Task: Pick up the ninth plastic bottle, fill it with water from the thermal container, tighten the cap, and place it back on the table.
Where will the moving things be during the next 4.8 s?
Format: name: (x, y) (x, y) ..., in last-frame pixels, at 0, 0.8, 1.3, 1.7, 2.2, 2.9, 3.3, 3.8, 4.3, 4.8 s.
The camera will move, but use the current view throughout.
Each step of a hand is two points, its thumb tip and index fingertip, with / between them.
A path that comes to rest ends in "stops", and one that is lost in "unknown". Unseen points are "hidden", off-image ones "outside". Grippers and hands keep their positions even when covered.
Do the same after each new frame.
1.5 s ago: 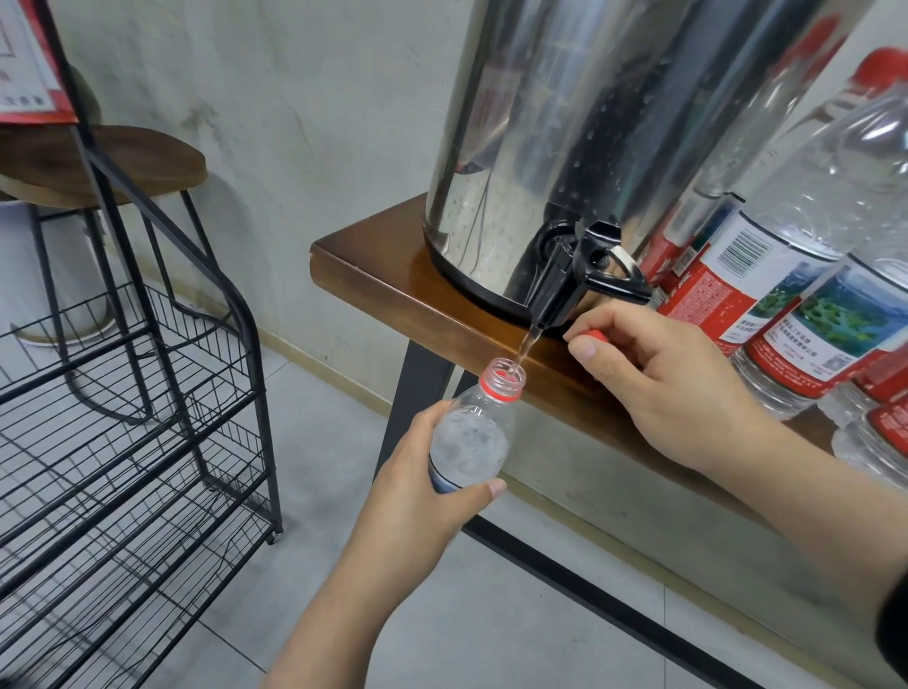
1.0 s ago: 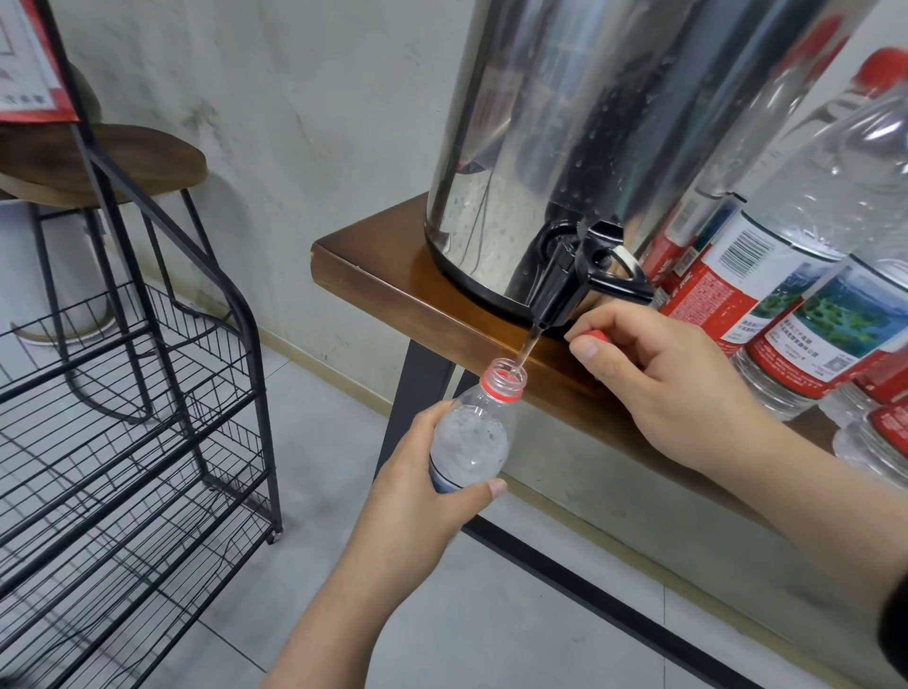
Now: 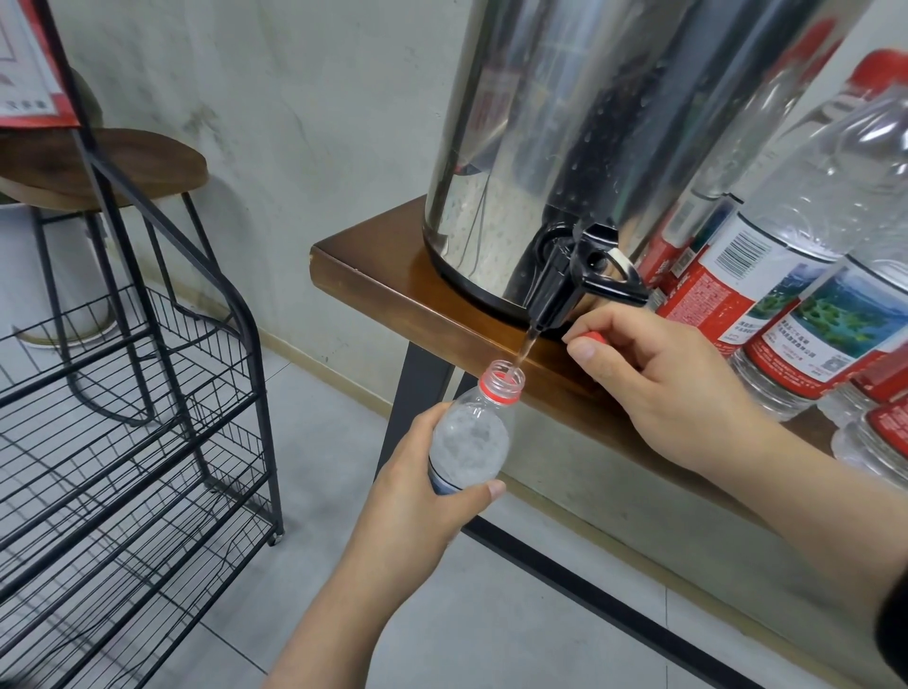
red bottle cap: (593, 338) (594, 340) (594, 340) (653, 306) (774, 234) (684, 286) (681, 290) (676, 288) (681, 284) (712, 257)
black dispenser tap lever: (613, 271) (613, 271) (613, 271) (613, 271) (613, 271) (606, 271) (605, 272) (607, 270) (613, 265) (618, 231)
right hand: (582, 341)/(564, 348) (583, 340)/(564, 346) (580, 349)/(563, 345) (640, 317)/(634, 362) (721, 223)/(672, 246) (552, 320)/(536, 247) (566, 321)/(540, 248) (573, 292)/(550, 239) (581, 273)/(557, 232) (606, 212)/(572, 218)

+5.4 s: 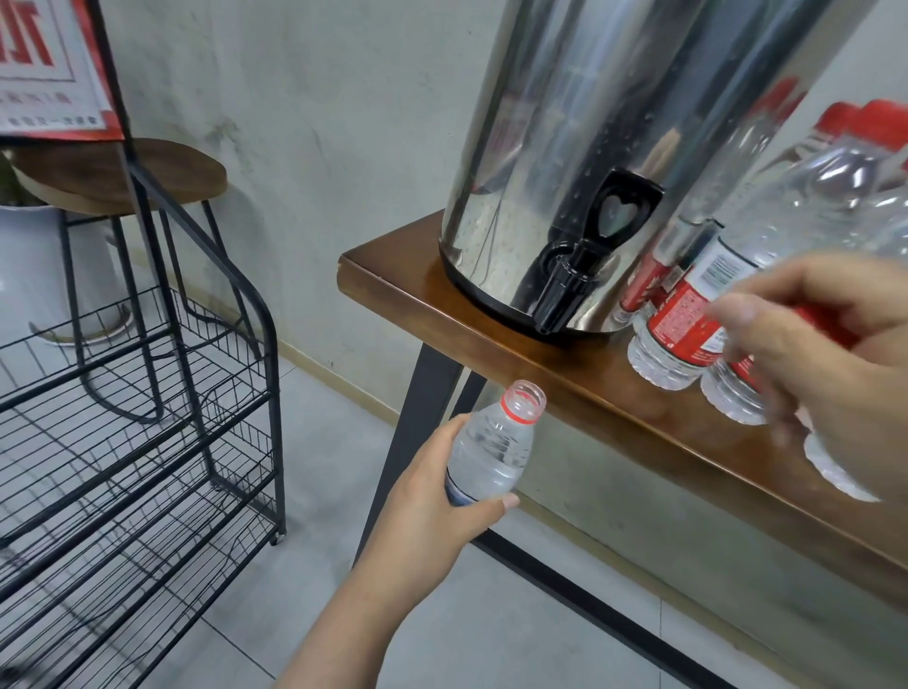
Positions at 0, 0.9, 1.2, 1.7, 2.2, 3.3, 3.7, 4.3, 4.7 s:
clear plastic bottle with red label: (491, 453) outside hidden hidden hidden outside outside outside outside
red bottle cap: (823, 322) hidden hidden hidden hidden outside outside stops

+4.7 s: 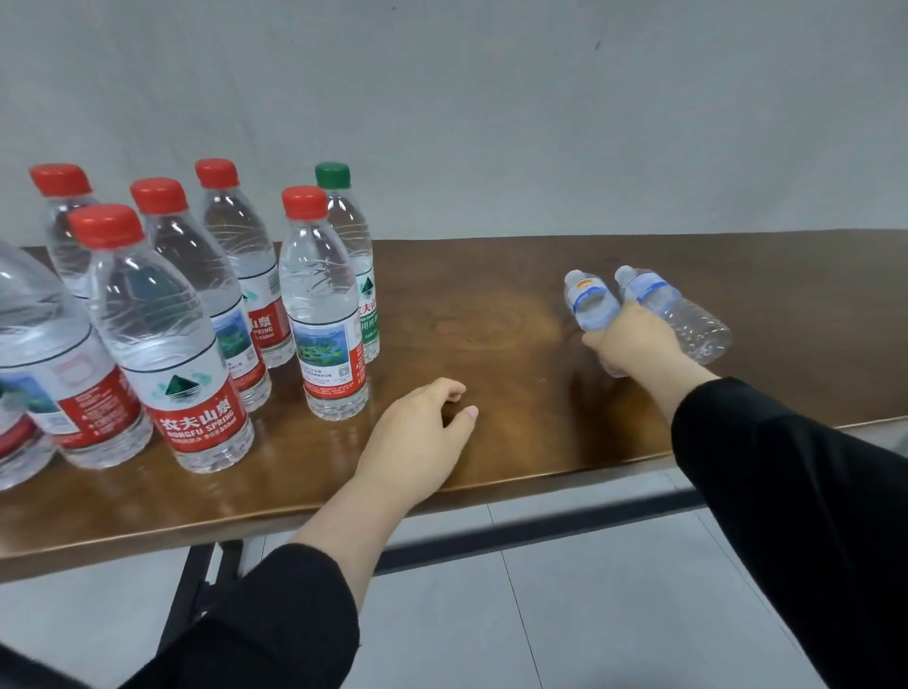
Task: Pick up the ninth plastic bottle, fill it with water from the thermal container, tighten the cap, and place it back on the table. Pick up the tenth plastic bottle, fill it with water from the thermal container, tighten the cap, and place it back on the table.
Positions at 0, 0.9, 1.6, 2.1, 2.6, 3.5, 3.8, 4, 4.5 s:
clear plastic bottle with blue label: (602, 318) outside outside outside outside outside outside outside outside
translucent white bottle cap: (575, 278) outside outside outside hidden hidden hidden outside outside
left hand: (472, 402)/(465, 384) outside unknown

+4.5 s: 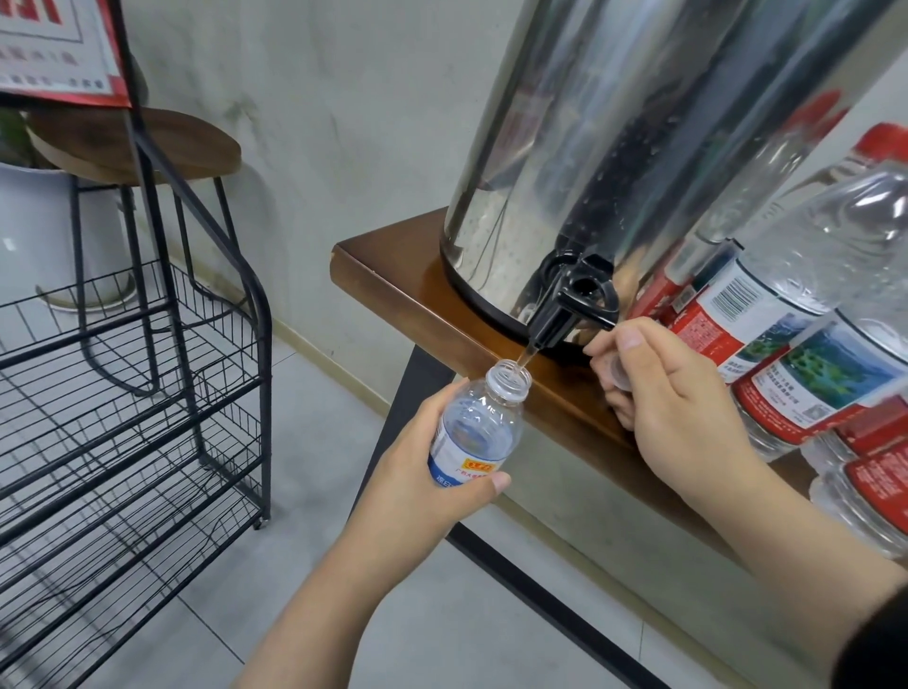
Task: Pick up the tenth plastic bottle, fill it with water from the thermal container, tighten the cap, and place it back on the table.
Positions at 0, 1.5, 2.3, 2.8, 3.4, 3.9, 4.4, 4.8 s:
right hand: (624, 329)/(588, 362) (606, 335)/(602, 392) (608, 341)/(586, 380) (588, 353)/(581, 389) stops

